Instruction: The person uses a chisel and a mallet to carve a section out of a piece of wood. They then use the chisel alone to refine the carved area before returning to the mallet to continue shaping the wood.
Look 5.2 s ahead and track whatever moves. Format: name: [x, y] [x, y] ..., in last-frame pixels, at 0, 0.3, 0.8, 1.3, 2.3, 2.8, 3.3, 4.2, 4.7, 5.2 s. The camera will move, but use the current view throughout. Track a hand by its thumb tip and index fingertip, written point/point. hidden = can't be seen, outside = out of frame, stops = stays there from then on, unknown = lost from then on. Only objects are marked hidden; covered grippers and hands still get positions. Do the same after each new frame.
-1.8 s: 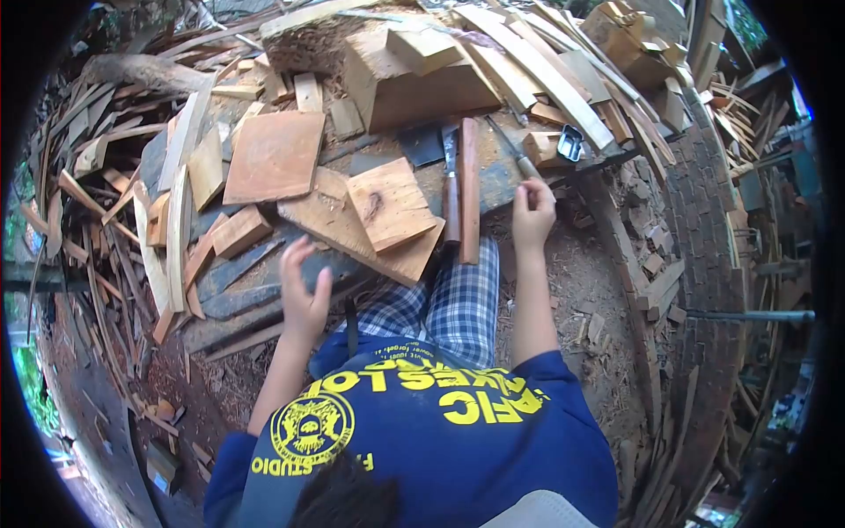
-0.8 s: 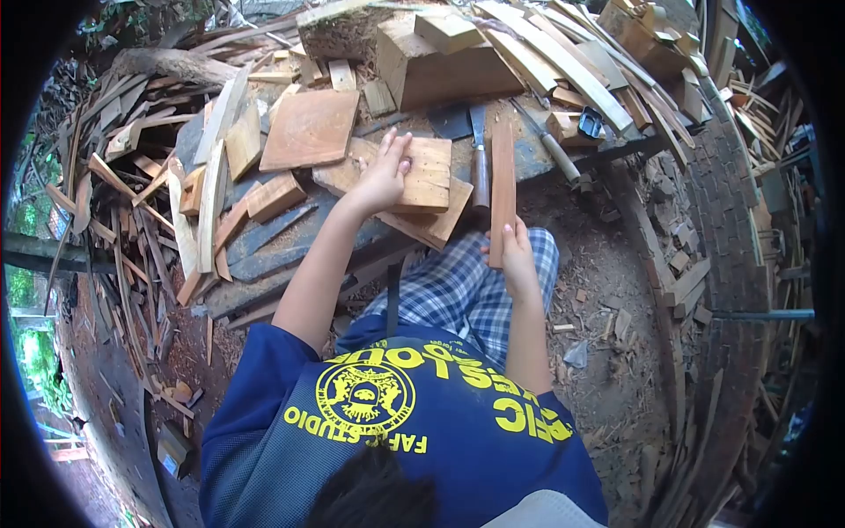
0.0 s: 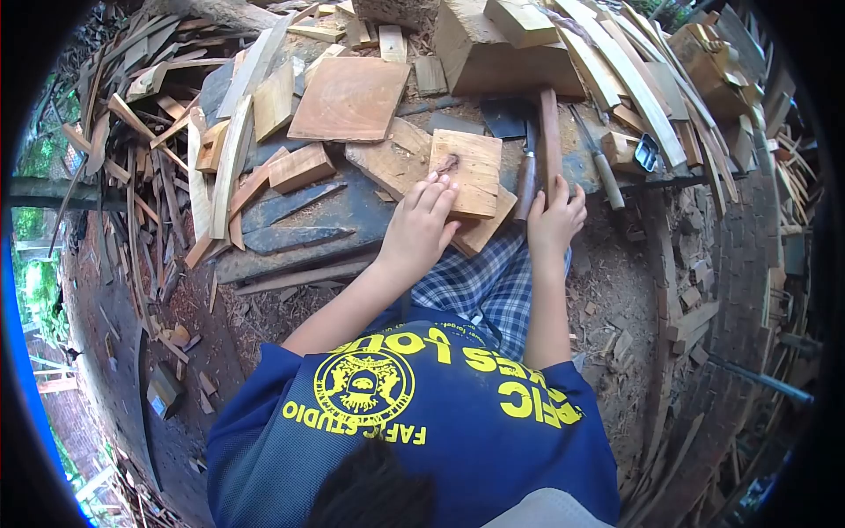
square wood block with a groove: [463, 173] [468, 172] [437, 152] [497, 229] [476, 216] [481, 210] [497, 206] [469, 210] [494, 217] [499, 212]
wide chisel with dark brown handle: [528, 166] [528, 166] [528, 166] [528, 166] [528, 166] [528, 166] [528, 166] [567, 210] [562, 191] [554, 262]
left hand: [454, 226]/[454, 187] [494, 216]/[473, 155] [378, 125]/[417, 124] [472, 156]/[503, 190] [452, 180]/[453, 166] [494, 218]/[469, 168] [495, 185]/[508, 163] [479, 255]/[452, 170] [489, 268]/[448, 201] [482, 255]/[445, 187]
right hand: [542, 193]/[562, 176] [523, 199]/[541, 188] [516, 213]/[539, 202] [501, 280]/[562, 195] [480, 243]/[538, 209] [513, 237]/[536, 205] [520, 246]/[534, 211] [576, 247]/[605, 228] [576, 216]/[600, 215] [629, 334]/[641, 312]

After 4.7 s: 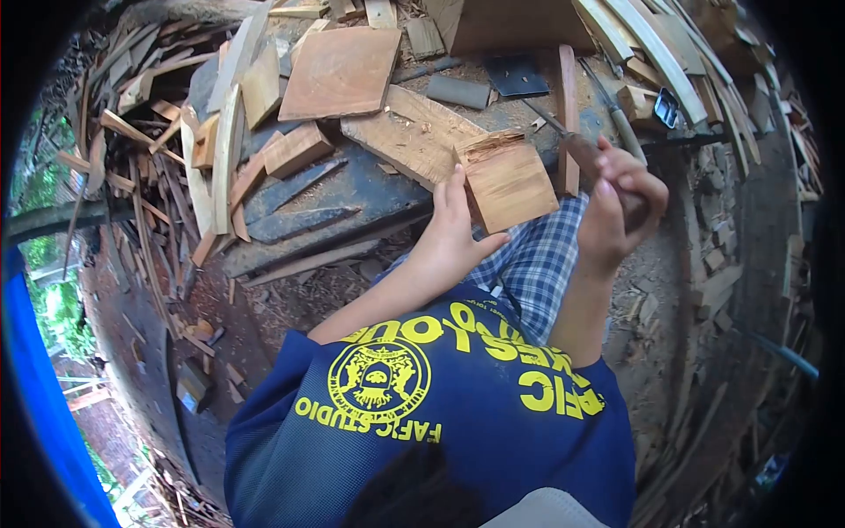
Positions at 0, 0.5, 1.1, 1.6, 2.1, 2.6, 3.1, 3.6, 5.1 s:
square wood block with a groove: [507, 182] [513, 177] [511, 177] [515, 176] [512, 181] [488, 159] [483, 154] stops
wide chisel with dark brown handle: [581, 150] [578, 234] [550, 230] [536, 219] [578, 140] [505, 101] stops
narrow chisel with pale greenish handle: [615, 112] [615, 112] [615, 112] [615, 112] [615, 112] [617, 113] [684, 196] [522, 250] [521, 243]
left hand: [505, 240]/[455, 168] [498, 226]/[450, 153] [478, 206]/[448, 169] [470, 212]/[448, 171] [482, 216]/[473, 172] [483, 204]/[458, 188] [482, 214]/[441, 177] [563, 277]/[548, 265] [586, 273]/[554, 258]
right hand: [600, 180]/[627, 179] [664, 322]/[678, 296] [639, 320]/[669, 294] [646, 314]/[671, 289] [607, 178]/[620, 158] [638, 144]/[656, 142] [720, 254]/[731, 277] [562, 332]/[574, 312] [586, 137]/[610, 133]

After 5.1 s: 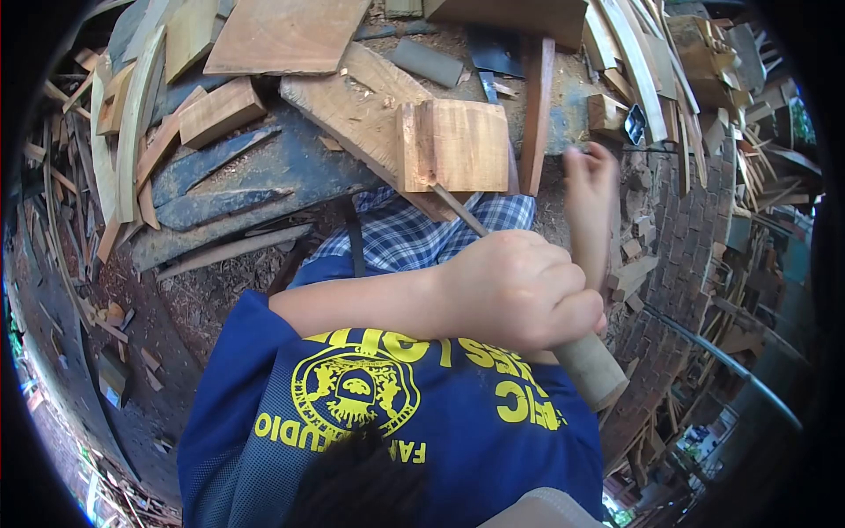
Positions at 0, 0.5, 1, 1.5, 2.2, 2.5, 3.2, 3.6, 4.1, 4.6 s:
reddish wooden bar mallet: [537, 115] [579, 126] [672, 507] [698, 377] outside [722, 323] outside [686, 372] [647, 337] [594, 290]
narrow chisel with pale greenish handle: [522, 281] [532, 278] [543, 263] [546, 251] [545, 255] [548, 250] [538, 262] [518, 282] [429, 257] [382, 71]
left hand: [589, 324]/[562, 308] [588, 310]/[566, 301] [598, 289]/[579, 276] [600, 272]/[582, 262] [594, 276]/[583, 263] [599, 266]/[585, 256] [585, 284]/[577, 276] [553, 313]/[546, 313] [526, 302]/[504, 284] [429, 102]/[408, 86]
right hand: [569, 149]/[588, 145] [557, 175]/[552, 178] [628, 510]/[697, 424] [613, 460]/[674, 391] outside/[716, 475] [576, 426]/[613, 387] outside/[692, 499] [558, 417]/[594, 380] [574, 384]/[582, 349] [539, 360]/[545, 332]

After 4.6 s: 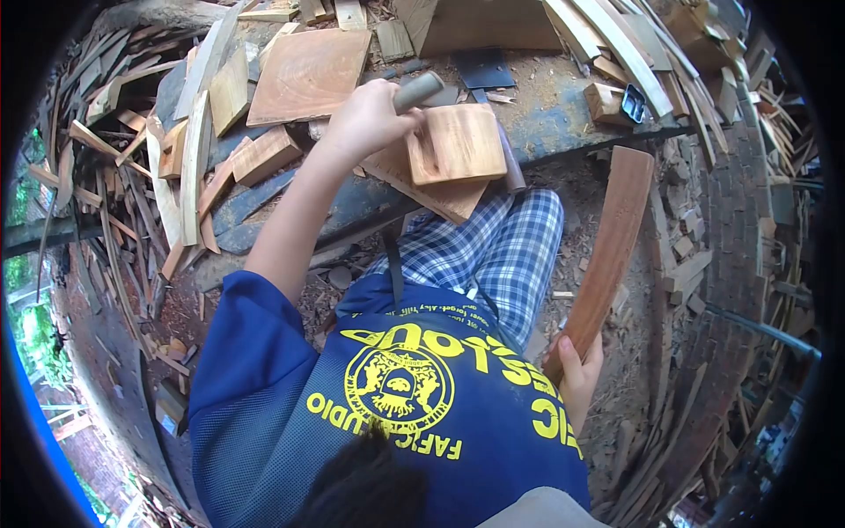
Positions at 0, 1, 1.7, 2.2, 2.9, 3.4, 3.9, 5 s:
square wood block with a groove: [456, 144] [445, 135] [404, 145] stops
reddish wooden bar mallet: [607, 257] [582, 250] [568, 250] [567, 250] [570, 229] [763, 183] [738, 130] hidden
narrow chisel with pale greenish handle: [385, 106] [370, 145] [415, 135] [480, 133] [482, 110] [466, 102] [471, 114] [463, 123]
left hand: [422, 121]/[405, 113] [414, 135]/[382, 134] [447, 73]/[436, 129] [525, 80]/[496, 119] [527, 68]/[516, 101] [517, 63]/[501, 87] [526, 92]/[516, 77] [523, 100]/[508, 87]
right hand: [563, 338]/[572, 314] [550, 319]/[555, 299] [544, 318]/[549, 297] [544, 318]/[549, 297] [550, 302]/[554, 277] [732, 272]/[766, 185] [764, 295]/[785, 152] [803, 205]/[793, 147]

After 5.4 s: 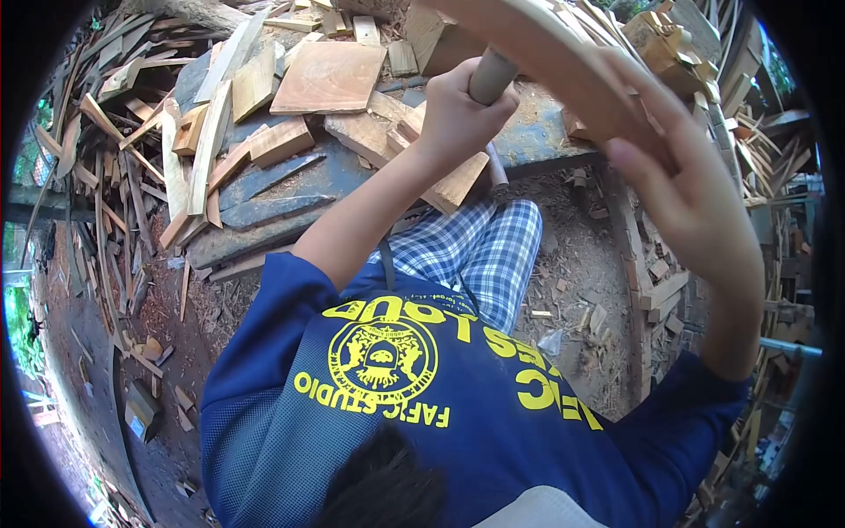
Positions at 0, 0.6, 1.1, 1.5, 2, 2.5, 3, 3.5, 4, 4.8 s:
reddish wooden bar mallet: [561, 59] [644, 81] [808, 258] [690, 124] [762, 176] [654, 191] [627, 255] [603, 256] [602, 253] [677, 213]
narrow chisel with pale greenish handle: [471, 103] [484, 121] [505, 138] [508, 140] [512, 150] [532, 182] [541, 202] [533, 184] [526, 183] [510, 149]
left hand: [512, 89]/[504, 82] [531, 114]/[518, 93] [545, 108]/[524, 108] [533, 126]/[524, 115] [540, 139]/[532, 130] [561, 175]/[552, 174] [576, 208]/[574, 204] [571, 183]/[569, 177] [564, 182]/[559, 175] [541, 149]/[534, 117]
right hand: [619, 151]/[606, 60] [673, 218]/[690, 149] unknown

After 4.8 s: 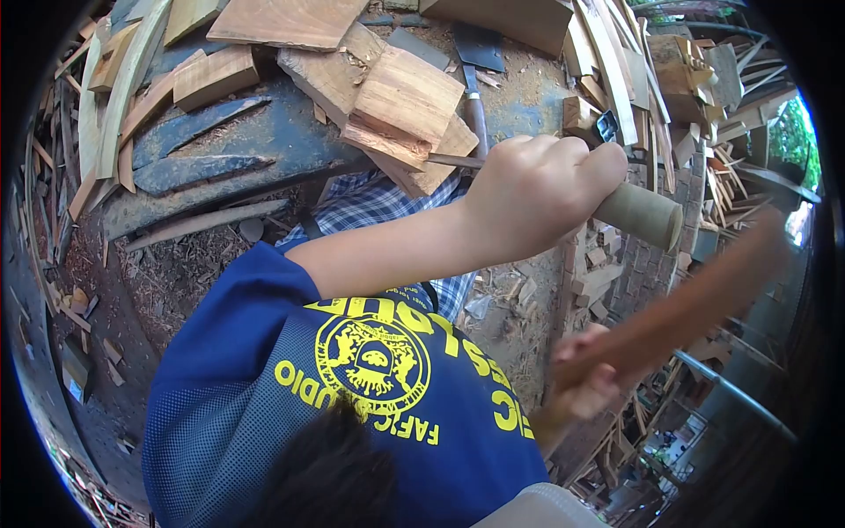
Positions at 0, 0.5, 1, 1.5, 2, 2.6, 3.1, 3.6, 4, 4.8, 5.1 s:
square wood block with a groove: [403, 108] [403, 108] [403, 108] [403, 108] [403, 108] [403, 108] [403, 108] [403, 108] [415, 99] [429, 107] [429, 107]
reddish wooden bar mallet: [680, 314] [712, 236] [604, 188] [710, 238] [702, 247] [683, 273] [623, 298] [542, 274] [486, 267] [468, 257] [466, 256]
narrow chisel with pale greenish handle: [544, 183] [542, 192] [536, 202] [538, 189] [535, 194] [535, 206] [523, 230] [478, 286] [381, 183] [382, 180] [382, 176]
left hand: [580, 195]/[598, 166] [587, 188]/[591, 177] [584, 201]/[585, 198] [583, 193]/[585, 176] [574, 200]/[582, 178] [572, 213]/[577, 202] [557, 249]/[558, 249] [483, 295]/[497, 281] [410, 191]/[426, 144] [418, 175]/[410, 153] [415, 173]/[416, 149]
right hand: [607, 371]/[637, 327] [652, 384]/[682, 343] [583, 387]/[656, 298] [626, 348]/[629, 316] [609, 354]/[620, 317] [609, 371]/[618, 343] [580, 362]/[578, 332] [521, 317]/[520, 296] [477, 299]/[475, 283] [462, 290]/[461, 274] [459, 289]/[461, 272]

